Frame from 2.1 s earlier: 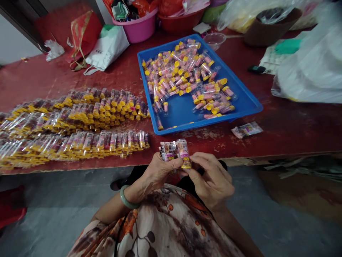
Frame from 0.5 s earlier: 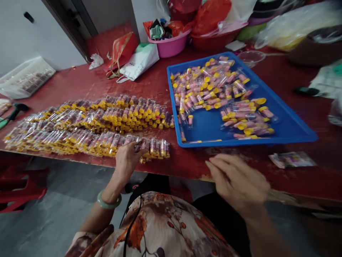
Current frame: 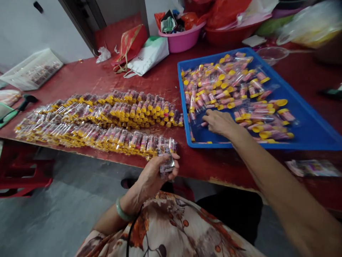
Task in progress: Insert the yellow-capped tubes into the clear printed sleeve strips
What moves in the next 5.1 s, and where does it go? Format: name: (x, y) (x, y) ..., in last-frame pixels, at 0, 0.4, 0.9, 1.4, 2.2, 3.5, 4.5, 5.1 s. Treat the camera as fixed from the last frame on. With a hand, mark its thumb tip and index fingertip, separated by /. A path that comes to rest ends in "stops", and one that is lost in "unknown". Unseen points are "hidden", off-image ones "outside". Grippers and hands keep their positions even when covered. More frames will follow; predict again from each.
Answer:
bunch of clear printed sleeves: (167, 158) (186, 159) (200, 166) (202, 163) (199, 166) (196, 166) (207, 173) (206, 175)
yellow-capped pink tube: (205, 123) (236, 159) (219, 165) (229, 197) (223, 194) (222, 193) (225, 183) (223, 182)
left hand: (169, 153)/(178, 158) (200, 166)/(195, 163) (215, 175)/(210, 168) (216, 168)/(209, 165) (215, 169)/(210, 168) (212, 172)/(206, 171) (232, 197)/(224, 185) (232, 198)/(224, 189)
right hand: (206, 120)/(206, 124) (229, 160)/(233, 156) (215, 168)/(223, 164) (232, 200)/(235, 193) (222, 196)/(232, 193) (219, 198)/(229, 192) (234, 201)/(238, 198) (239, 202)/(239, 201)

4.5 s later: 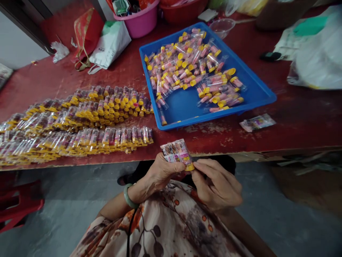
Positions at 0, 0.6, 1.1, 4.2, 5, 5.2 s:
bunch of clear printed sleeves: (170, 151) (170, 153) (170, 154) (156, 134) (185, 131) (186, 130)
left hand: (187, 166)/(186, 158) (188, 166)/(187, 161) (186, 165)/(185, 159) (168, 133)/(166, 135) (199, 126)/(195, 131) (201, 130)/(195, 131)
right hand: (195, 168)/(193, 165) (197, 168)/(194, 167) (193, 166)/(192, 167) (186, 73)/(189, 65) (201, 135)/(201, 140) (204, 135)/(203, 138)

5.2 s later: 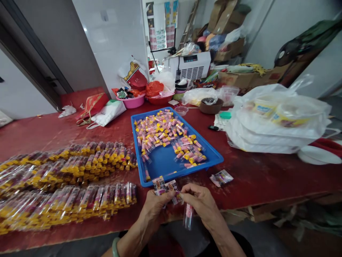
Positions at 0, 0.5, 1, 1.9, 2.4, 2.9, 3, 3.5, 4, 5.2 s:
bunch of clear printed sleeves: (166, 188) (161, 188) (157, 193) (150, 196) (154, 200) (158, 206) (159, 208) (160, 211) (160, 212) (153, 211)
yellow-capped pink tube: (189, 215) (189, 211) (188, 217) (168, 211) (168, 206) (171, 210) (172, 211) (173, 213) (171, 209) (164, 210)
left hand: (176, 190)/(174, 189) (173, 190)/(170, 186) (165, 190)/(165, 194) (157, 193)/(161, 205) (164, 202)/(166, 213) (170, 212)/(173, 219) (170, 213)/(174, 220) (172, 215)/(175, 226) (172, 216)/(174, 230) (162, 218)/(167, 234)
right hand: (181, 194)/(182, 198) (189, 196)/(185, 197) (199, 227)/(196, 215) (171, 226)/(174, 218) (175, 223)/(173, 211) (181, 227)/(177, 222) (181, 229)/(177, 223) (180, 234)/(176, 234) (179, 227)/(176, 225) (175, 235)/(172, 225)

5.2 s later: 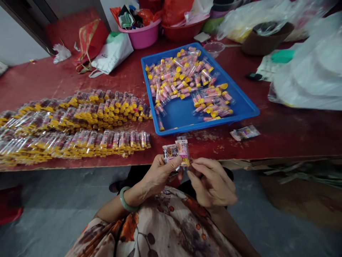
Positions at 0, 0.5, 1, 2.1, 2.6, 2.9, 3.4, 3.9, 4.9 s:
bunch of clear printed sleeves: (170, 152) (180, 160) (180, 160) (69, 132) (53, 112) (68, 117) (112, 130) (164, 136) (184, 160)
yellow-capped pink tube: (183, 152) (194, 166) (192, 165) (83, 126) (63, 109) hidden hidden hidden hidden
yellow-capped pink tube: hidden hidden hidden hidden hidden hidden (197, 108) (205, 136) (203, 160)
left hand: (182, 158)/(183, 170) (190, 169)/(189, 178) (190, 168)/(189, 179) (86, 130)/(88, 142) (69, 116)/(59, 121) (68, 112)/(66, 119) (113, 128)/(114, 132) (170, 139)/(168, 141) (168, 140)/(177, 149)
right hand: (191, 171)/(194, 164) (202, 155)/(198, 146) (197, 155)/(194, 148) (183, 157)/(183, 150) (176, 155)/(176, 152) (184, 151)/(184, 147) (199, 102)/(198, 102) (202, 122)/(200, 120) (191, 151)/(191, 152)

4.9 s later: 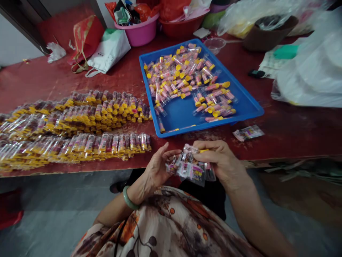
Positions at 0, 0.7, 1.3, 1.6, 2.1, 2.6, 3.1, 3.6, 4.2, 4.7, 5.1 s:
bunch of clear printed sleeves: (187, 165) (179, 163) (183, 161) (183, 160) (183, 157) (185, 161) (180, 155) (177, 155) (168, 152) (171, 156) (172, 156)
yellow-capped pink tube: (208, 166) (195, 164) (202, 181) (201, 178) (209, 175) (212, 168) (216, 180) (205, 176) (186, 160) (185, 156) (185, 155)
left hand: (169, 143)/(179, 152) (184, 162)/(180, 147) (189, 160)/(181, 140) (192, 160)/(189, 157) (197, 164)/(193, 159) (195, 160)/(192, 158) (191, 154)/(186, 153) (190, 154)/(184, 156) (182, 154)/(179, 154) (187, 163)/(185, 161) (188, 162)/(185, 161)
right hand: (194, 156)/(195, 156) (183, 156)/(183, 157) (188, 164)/(190, 171) (188, 163)/(189, 168) (198, 160)/(197, 162) (203, 157)/(203, 158) (218, 183)/(219, 179) (204, 180)/(212, 178) (187, 175)/(191, 167) (194, 169)/(192, 163) (194, 168)/(191, 163)

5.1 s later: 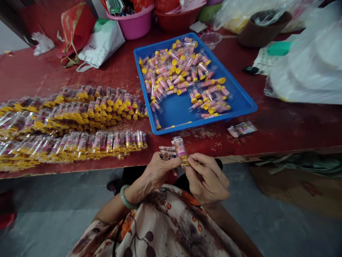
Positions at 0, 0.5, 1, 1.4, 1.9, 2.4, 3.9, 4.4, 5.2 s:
blue plastic tray: (188, 84) (188, 84) (188, 84) (188, 84) (188, 84) (198, 77) (194, 77) stops
bunch of clear printed sleeves: (168, 153) (168, 156) (165, 157) (155, 153) (139, 154) (143, 156) (146, 158) (155, 152) (172, 142)
yellow-capped pink tube: (181, 152) (182, 153) (181, 152) (170, 147) (153, 146) (157, 149) (153, 137) (153, 137) hidden
left hand: (184, 159)/(181, 158) (185, 162)/(182, 161) (182, 164)/(179, 165) (170, 157)/(169, 157) (156, 154)/(154, 154) (158, 155)/(159, 157) (151, 151)/(155, 152) unknown
right hand: (190, 165)/(187, 160) (189, 167)/(187, 164) (185, 170)/(183, 164) (184, 165)/(183, 156) (172, 131)/(176, 128) (193, 116)/(196, 114) (200, 92)/(198, 92) (196, 91)/(199, 85) (214, 85)/(214, 80)

